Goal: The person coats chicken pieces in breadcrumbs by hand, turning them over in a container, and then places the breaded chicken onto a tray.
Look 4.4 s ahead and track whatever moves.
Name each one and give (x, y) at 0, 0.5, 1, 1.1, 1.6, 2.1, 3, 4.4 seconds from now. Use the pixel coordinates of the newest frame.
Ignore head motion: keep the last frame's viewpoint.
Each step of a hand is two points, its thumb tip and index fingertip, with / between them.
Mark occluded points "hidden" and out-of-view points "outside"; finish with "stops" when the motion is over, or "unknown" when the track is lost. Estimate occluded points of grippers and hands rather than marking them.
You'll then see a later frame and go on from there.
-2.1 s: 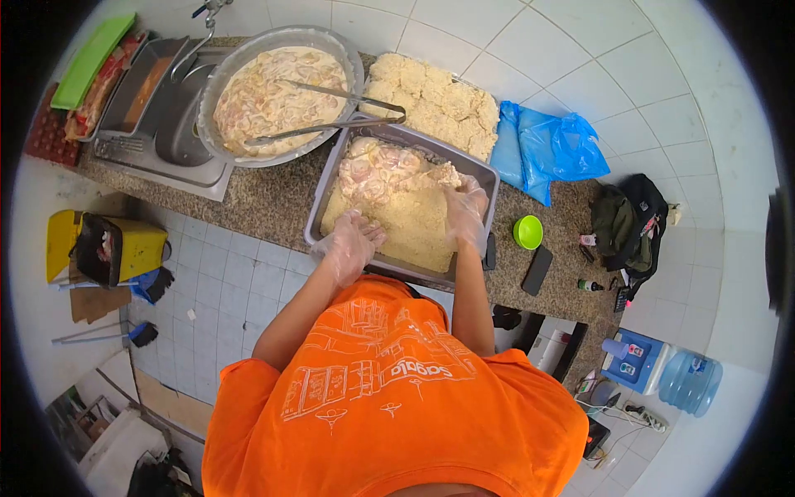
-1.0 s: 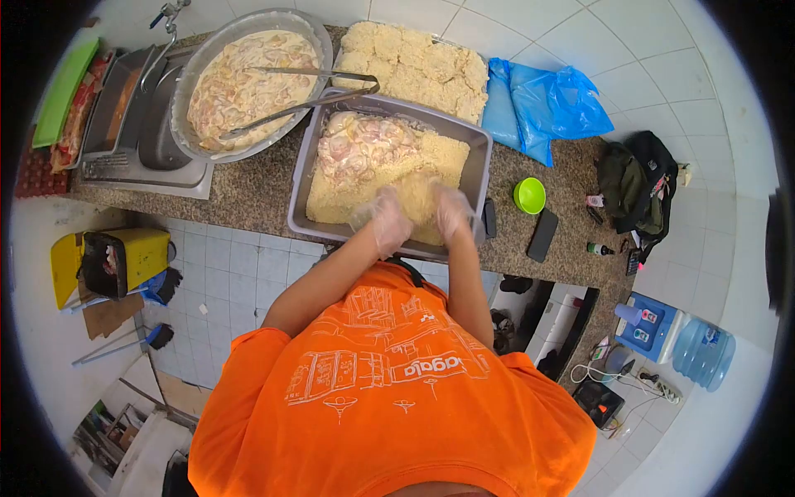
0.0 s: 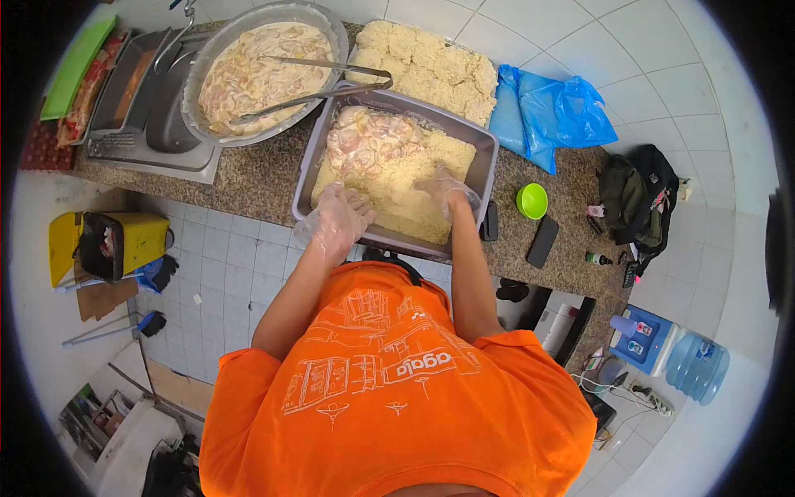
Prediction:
chicken piece: (412, 189) (413, 191) (432, 181) (431, 178) (413, 181) (410, 184) (467, 72) hidden
right hand: (420, 180)/(426, 173) (438, 178)/(448, 180) (451, 186)/(447, 187) (452, 182)/(454, 182) (437, 170)/(436, 172) (438, 177)/(442, 177) (487, 71)/(485, 55) (412, 56)/(417, 42)

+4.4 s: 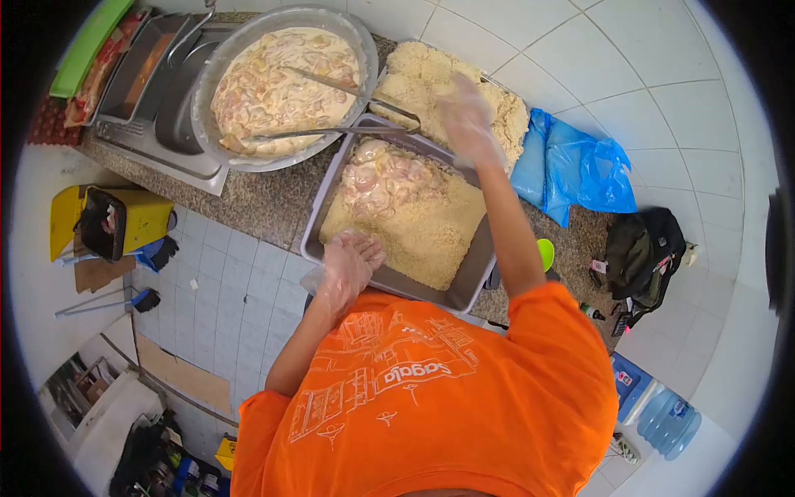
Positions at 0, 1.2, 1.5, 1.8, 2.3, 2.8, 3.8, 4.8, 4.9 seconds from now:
chicken piece: hidden (428, 187) (428, 187) (450, 197) (458, 236) (431, 235) (429, 229) stops
left hand: (347, 230)/(368, 231) (359, 228)/(375, 232) (358, 227)/(374, 232) (356, 228)/(373, 231) (357, 228)/(372, 231) (400, 227)/(418, 234) (362, 232)/(372, 233) (414, 232)/(421, 243) (419, 236)/(434, 241)
right hand: (447, 103)/(454, 84) (446, 197)/(444, 201) (449, 190)/(438, 195) (451, 191)/(451, 192) (462, 238)/(471, 226) (448, 241)/(455, 237) (438, 210)/(440, 206) (435, 245)/(435, 253) (445, 245)/(440, 250)

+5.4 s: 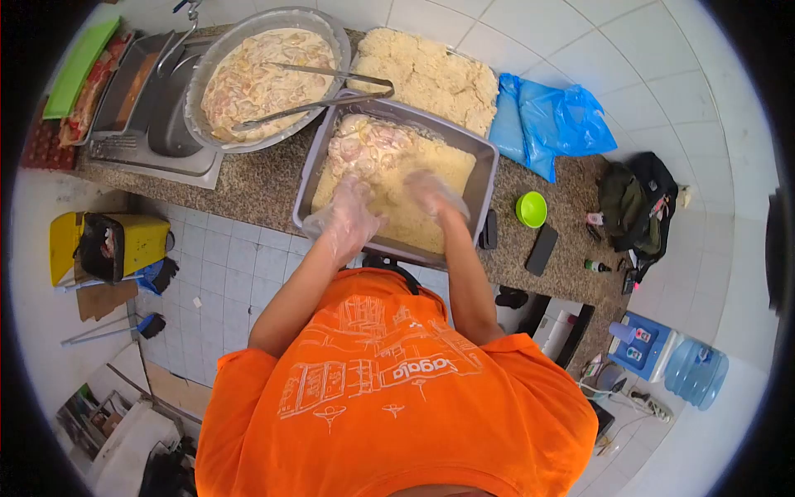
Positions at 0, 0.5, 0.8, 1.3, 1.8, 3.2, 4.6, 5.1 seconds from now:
chicken piece: (413, 188) (408, 191) (413, 192) (436, 169) (418, 84) (415, 77) hidden hidden
chicken piece: hidden hidden hidden hidden hidden (403, 149) (417, 170) (417, 194)
left hand: (351, 172)/(368, 176) (345, 186)/(364, 194) (347, 187)/(365, 195) (341, 188)/(363, 195) (337, 191)/(359, 194) (336, 187)/(357, 196) (332, 186)/(352, 194) (384, 181)/(407, 185)
right hand: (410, 178)/(414, 180) (431, 171)/(433, 165) (421, 192)/(435, 177) (448, 166)/(439, 151) (430, 63)/(424, 63) (415, 150)/(419, 149) (420, 166)/(428, 157) (435, 200)/(444, 196)

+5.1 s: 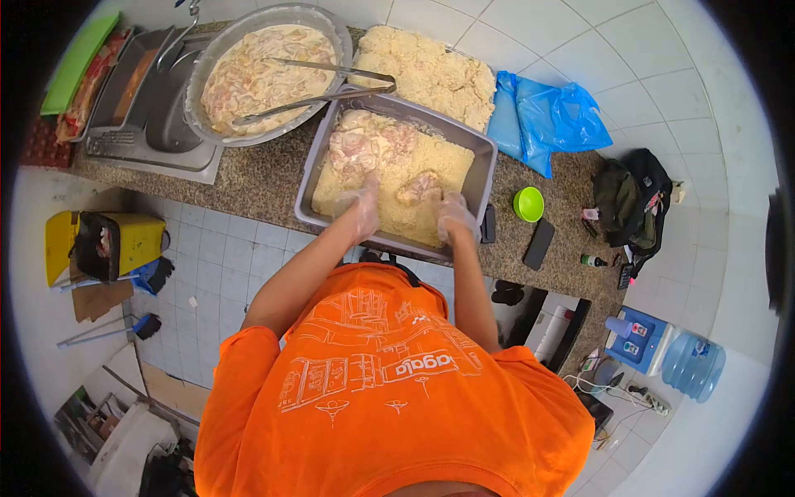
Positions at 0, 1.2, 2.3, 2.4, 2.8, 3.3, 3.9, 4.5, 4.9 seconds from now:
chicken piece: (419, 188) (404, 195) (404, 185) (401, 181) (414, 175) (426, 175) (462, 93) (442, 90) (442, 90)
left hand: (386, 174)/(408, 178) (353, 179)/(362, 193) (376, 155)/(386, 166) (365, 166)/(379, 174) (349, 175)/(363, 188) (352, 175)/(365, 190) (348, 179)/(362, 192) (343, 180)/(361, 191) (331, 179)/(349, 190)
right hand: (436, 194)/(444, 191) (422, 194)/(417, 183) (412, 179)/(410, 177) (421, 180)/(423, 181) (444, 161)/(442, 158) (432, 180)/(446, 168) (481, 83)/(475, 81) (420, 81)/(429, 62) (411, 173)/(418, 154)

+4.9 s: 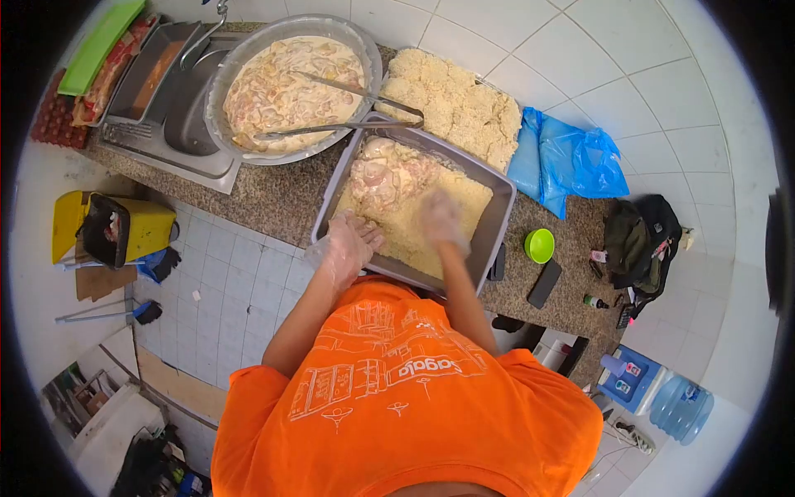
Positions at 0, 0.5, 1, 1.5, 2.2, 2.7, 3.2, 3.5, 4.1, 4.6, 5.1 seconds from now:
chicken piece: (404, 186) (407, 196) (421, 204) (442, 212) (433, 212) (428, 211) (426, 218) (416, 216) (415, 231) stops
left hand: (349, 209)/(366, 219) (347, 204)/(362, 215) (344, 204)/(362, 213) (402, 208)/(420, 214) (395, 197)/(406, 204) (369, 208)/(379, 215) (363, 207)/(370, 215) (364, 206)/(371, 210) (397, 214)/(416, 221) (365, 213)/(383, 215) (360, 210)/(366, 218)
right hand: (428, 207)/(437, 188) (422, 187)/(418, 188) (422, 207)/(429, 196) (445, 234)/(444, 239) (443, 196)/(446, 189) (434, 213)/(446, 200) (440, 214)/(452, 208) (443, 183)/(446, 179) (445, 230)/(449, 233) (407, 228)/(408, 225) (437, 227)/(442, 225)

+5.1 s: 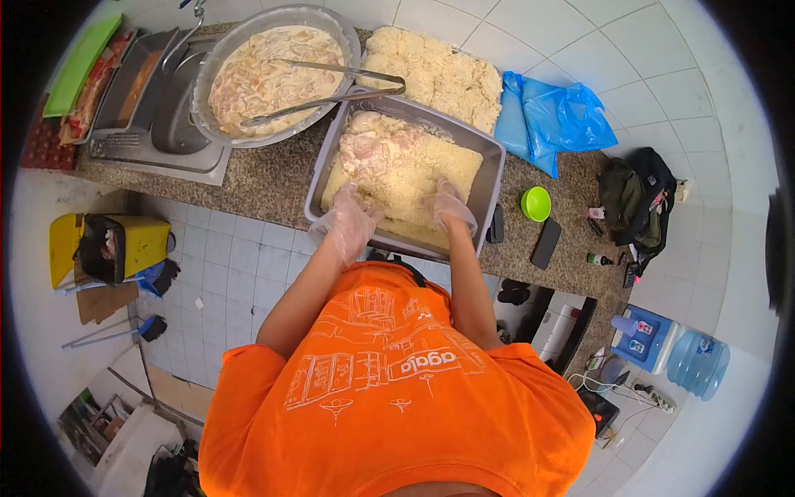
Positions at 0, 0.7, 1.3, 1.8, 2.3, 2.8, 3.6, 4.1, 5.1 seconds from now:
chicken piece: (407, 195) (432, 190) (475, 96) (474, 75) stops
chicken piece: hidden hidden hidden hidden (369, 170) (369, 170) (385, 167) (411, 176) (406, 181)
left hand: (352, 179)/(359, 189) (350, 182)/(359, 192) (347, 183)/(355, 188) (347, 185)/(354, 192) (341, 188)/(349, 192) (330, 177)/(339, 177) (329, 173)/(339, 174) (389, 173)/(413, 182) (354, 184)/(364, 196)
right hand: (431, 188)/(436, 187) (439, 193)/(442, 173) (487, 78)/(479, 80) (459, 80)/(466, 65) (458, 100)/(462, 66) (388, 175)/(388, 177) (388, 176)/(409, 164) (431, 198)/(436, 202) (420, 185)/(428, 177)

